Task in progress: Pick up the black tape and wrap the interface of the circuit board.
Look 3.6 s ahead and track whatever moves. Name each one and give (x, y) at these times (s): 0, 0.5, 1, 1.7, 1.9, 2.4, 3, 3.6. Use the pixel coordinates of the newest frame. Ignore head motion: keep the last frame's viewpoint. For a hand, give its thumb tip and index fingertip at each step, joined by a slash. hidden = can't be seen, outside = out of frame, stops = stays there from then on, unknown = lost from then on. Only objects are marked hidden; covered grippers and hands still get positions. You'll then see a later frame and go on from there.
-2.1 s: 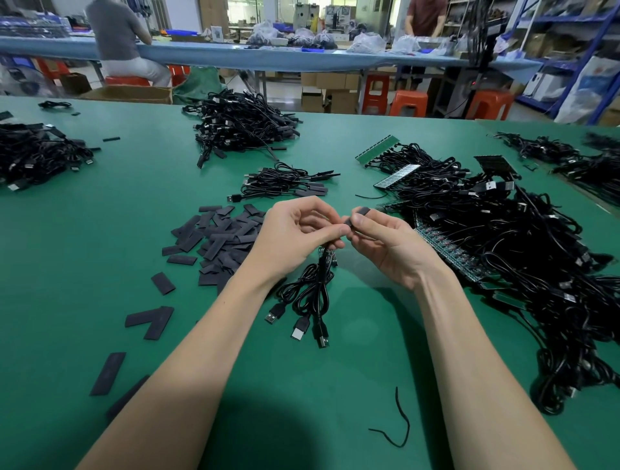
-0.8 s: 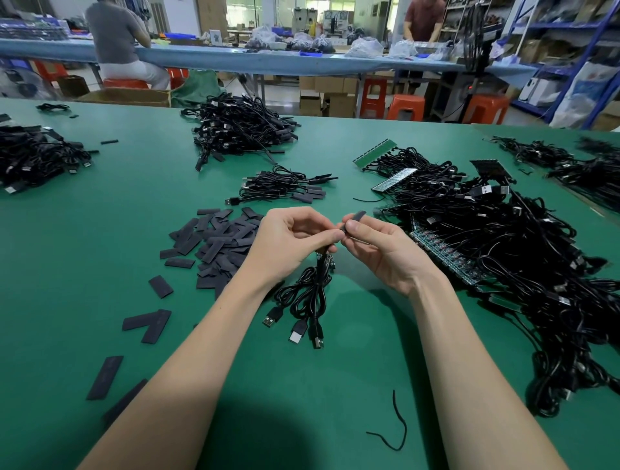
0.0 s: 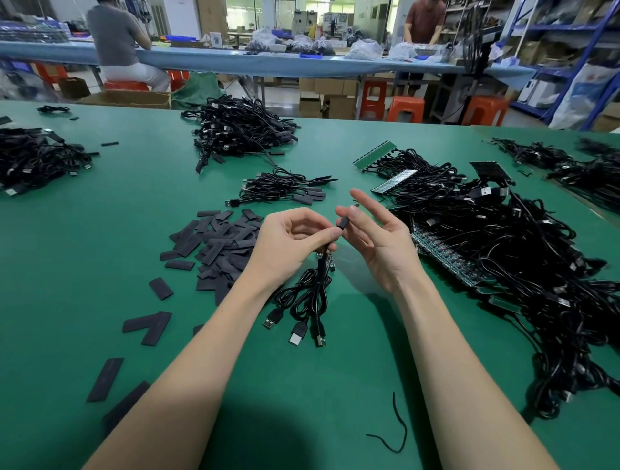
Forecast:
coiled black USB cable with small circuit board: (321, 291) (322, 288) (349, 273) (299, 182) hidden hidden hidden hidden
coiled black USB cable with small circuit board: (305, 303) (305, 303) (305, 303) (305, 303) (305, 303) (305, 303) (305, 303) (311, 290)
flat black tape sleeve: (347, 218) (345, 220) (368, 209) (322, 177) stops
left hand: (338, 234)/(332, 231) (340, 233)/(333, 230) (353, 258)/(349, 245) (282, 176)/(295, 176) (282, 193)/(289, 189) (310, 201)/(303, 194) (319, 234)/(319, 236) (325, 228)/(322, 230)
right hand: (349, 212)/(347, 196) (348, 212)/(343, 201) (372, 200)/(375, 192) (364, 212)/(346, 221) (362, 212)/(343, 222) (346, 223)/(339, 227) (328, 249)/(333, 250) (329, 233)/(331, 226)

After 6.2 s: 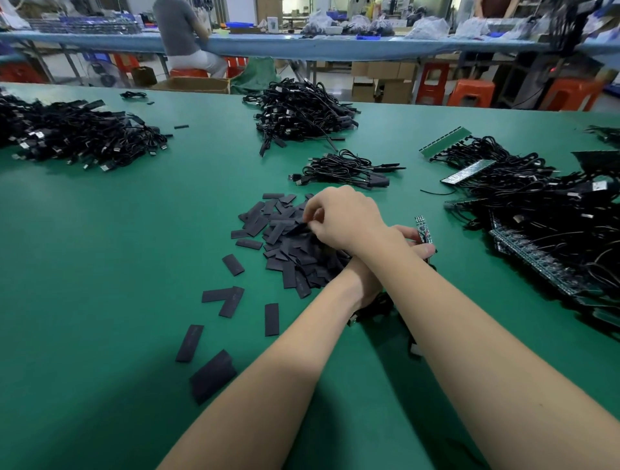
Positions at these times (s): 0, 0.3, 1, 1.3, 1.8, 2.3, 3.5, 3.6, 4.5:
coiled black USB cable with small circuit board: hidden (416, 295) (412, 294) (407, 296) (403, 296) (397, 302) (404, 293) stops
coiled black USB cable with small circuit board: hidden (383, 303) (412, 302) stops
flat black tape sleeve: (303, 227) (338, 183) (415, 204) (447, 212) (446, 210) (459, 225) (450, 226) (449, 227) (442, 232)
right hand: (313, 219)/(301, 220) (353, 181)/(352, 184) (440, 212)/(445, 217) (448, 207)/(445, 201) (445, 210)/(444, 207) (465, 224)/(457, 216) (448, 226)/(443, 226) (448, 229)/(442, 227) (437, 238)/(430, 238)

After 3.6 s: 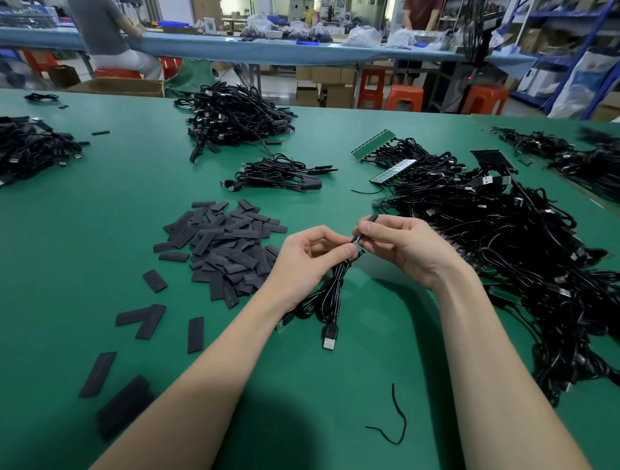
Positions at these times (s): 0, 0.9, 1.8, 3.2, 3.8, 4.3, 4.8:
coiled black USB cable with small circuit board: (331, 292) (331, 292) (334, 287) (345, 239) (291, 161) hidden hidden
flat black tape sleeve: (367, 225) (361, 230) (354, 224) (377, 183) (322, 166) stops
left hand: (352, 251)/(350, 246) (353, 251)/(344, 249) (350, 246)/(343, 239) (358, 227)/(349, 218) (276, 151)/(286, 149) (280, 163)/(283, 153) (350, 222)/(351, 220)
right hand: (364, 227)/(359, 226) (355, 236)/(350, 237) (353, 221)/(347, 203) (392, 182)/(384, 189) (348, 217)/(353, 233) (350, 219)/(354, 236) (358, 215)/(360, 237)

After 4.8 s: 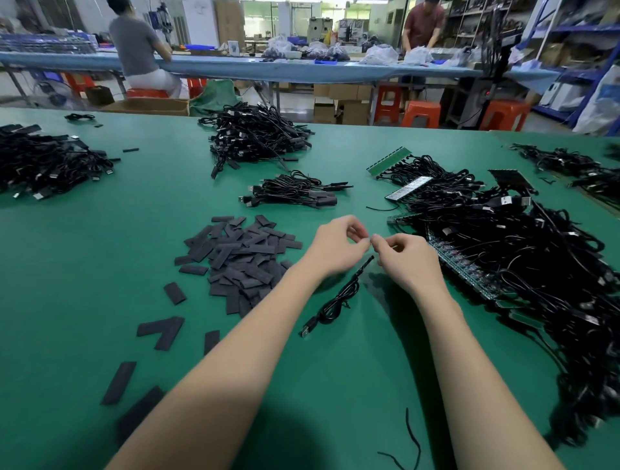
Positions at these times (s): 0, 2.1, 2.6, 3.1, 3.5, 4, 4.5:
flat black tape sleeve: hidden hidden (246, 264) (296, 214) (379, 230) (373, 237) (376, 232)
right hand: (373, 233)/(375, 255) (255, 276)/(246, 269) (251, 250)/(243, 250) (300, 213)/(297, 218) (384, 232)/(383, 236) (367, 244)/(383, 242) (377, 228)/(373, 219)

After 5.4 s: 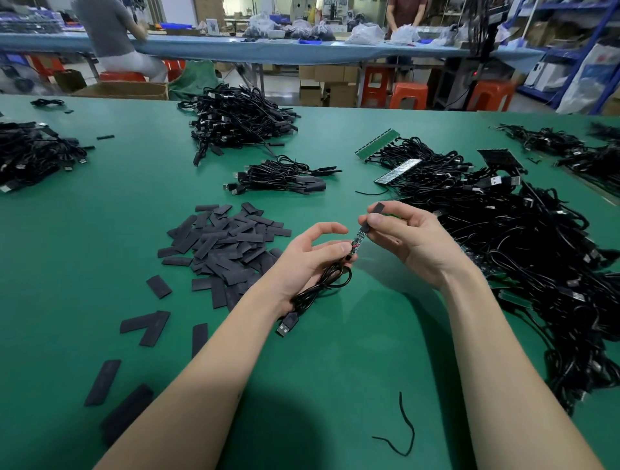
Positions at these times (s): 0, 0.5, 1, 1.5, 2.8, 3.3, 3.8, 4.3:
coiled black USB cable with small circuit board: (324, 281) (311, 277) (298, 265) (309, 261) (323, 255) (322, 255) (311, 260) (308, 258)
flat black tape sleeve: (372, 217) (372, 225) (351, 219) (367, 208) (363, 216) (359, 218) (360, 216) (347, 214)
left hand: (347, 248)/(347, 232) (341, 247)/(337, 231) (328, 231)/(321, 219) (343, 235)/(333, 224) (336, 236)/(339, 230) (333, 237)/(335, 235) (342, 236)/(333, 226) (335, 236)/(327, 226)
right hand: (373, 220)/(369, 210) (371, 231)/(370, 215) (350, 230)/(351, 212) (365, 208)/(363, 204) (358, 218)/(353, 212) (354, 220)/(350, 218) (353, 219)/(348, 212) (343, 215)/(341, 199)

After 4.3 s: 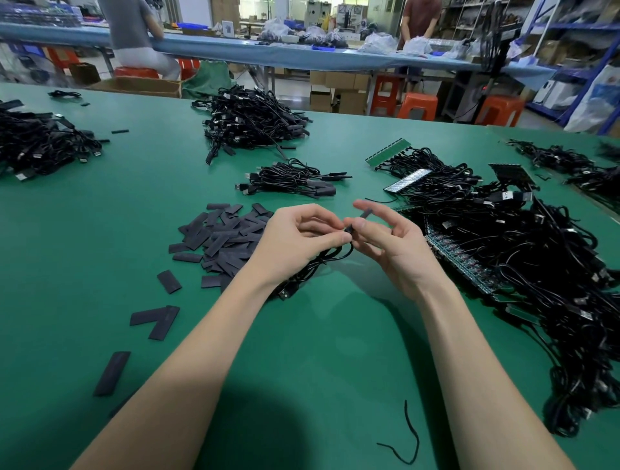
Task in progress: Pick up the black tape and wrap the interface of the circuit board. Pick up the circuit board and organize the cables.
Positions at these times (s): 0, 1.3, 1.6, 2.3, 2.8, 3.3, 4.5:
coiled black USB cable with small circuit board: (319, 262) (327, 269) (327, 265) (325, 194) (301, 170) hidden hidden
flat black tape sleeve: (359, 220) (348, 222) (348, 221) (353, 193) (336, 175) (338, 175) hidden
left hand: (347, 241)/(339, 231) (347, 234)/(339, 233) (342, 228)/(336, 231) (321, 199)/(322, 193) (292, 153)/(300, 156) (303, 171)/(301, 159) (399, 228)/(383, 247)
right hand: (356, 221)/(354, 204) (352, 215)/(348, 208) (350, 214)/(351, 208) (375, 221)/(374, 219) (355, 233)/(353, 229) (353, 233)/(347, 234) (481, 187)/(473, 190)

